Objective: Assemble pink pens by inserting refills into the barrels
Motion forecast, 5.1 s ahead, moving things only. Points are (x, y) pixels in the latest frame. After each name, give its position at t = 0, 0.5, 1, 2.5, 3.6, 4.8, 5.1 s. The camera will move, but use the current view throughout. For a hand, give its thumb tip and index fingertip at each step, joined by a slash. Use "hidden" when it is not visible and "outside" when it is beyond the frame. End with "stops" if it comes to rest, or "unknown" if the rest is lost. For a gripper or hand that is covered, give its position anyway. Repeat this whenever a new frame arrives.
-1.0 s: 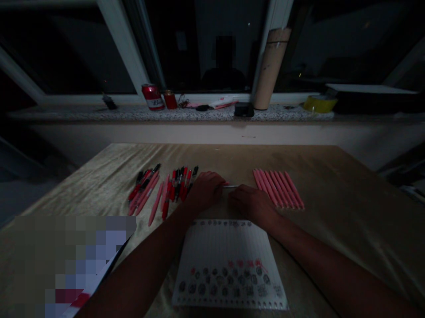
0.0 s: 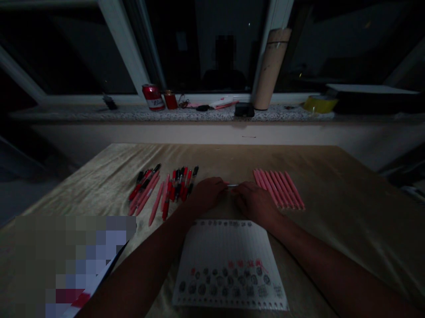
pink pen barrel: hidden (230, 195) (229, 194) (230, 196) (230, 196) (227, 206) (227, 206)
left hand: (226, 192)/(230, 187) (226, 191)/(230, 185) (227, 189)/(227, 186) (220, 183)/(223, 181) (195, 164)/(207, 165) (221, 182)/(222, 181) (225, 191)/(227, 189)
right hand: (238, 197)/(233, 193) (237, 199)/(233, 196) (235, 201)/(225, 196) (240, 183)/(236, 175) (277, 170)/(257, 169) (237, 204)/(233, 205) (236, 202)/(229, 200)

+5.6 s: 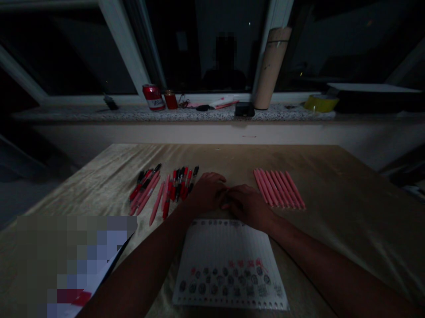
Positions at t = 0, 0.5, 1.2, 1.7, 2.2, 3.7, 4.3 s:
left hand: (225, 195)/(230, 191) (227, 199)/(232, 193) (230, 196)/(228, 194) (228, 198)/(230, 191) (231, 204)/(228, 193) (233, 191)/(234, 191) (232, 187)/(234, 184)
right hand: (230, 205)/(224, 199) (232, 203)/(226, 201) (235, 200)/(229, 196) (234, 200)/(231, 198) (234, 199)/(230, 197) (238, 189)/(234, 194) (242, 187)/(239, 189)

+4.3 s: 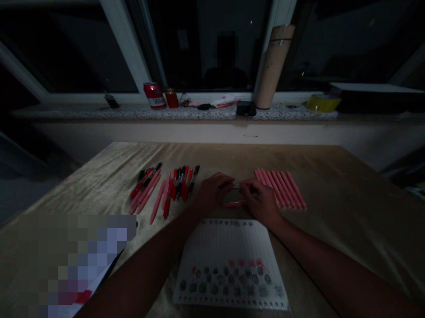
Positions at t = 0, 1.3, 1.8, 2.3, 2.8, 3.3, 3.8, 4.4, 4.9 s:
pink pen barrel: (234, 204) (234, 204) (234, 204) (234, 204) (234, 204) (234, 204) (229, 204) (230, 186) (234, 183)
left hand: (233, 186)/(234, 184) (235, 192)/(236, 190) (238, 194)/(239, 190) (235, 194)/(240, 188) (232, 189)/(232, 186) (233, 190)/(232, 186) (231, 184)/(228, 184) (228, 182)/(225, 182) (229, 183)/(225, 185)
right hand: (243, 186)/(240, 188) (240, 188)/(239, 196) (239, 189)/(241, 199) (239, 189)/(244, 201) (237, 192)/(237, 200) (240, 190)/(237, 199) (234, 197)/(236, 206) (232, 195)/(228, 193) (241, 187)/(236, 188)

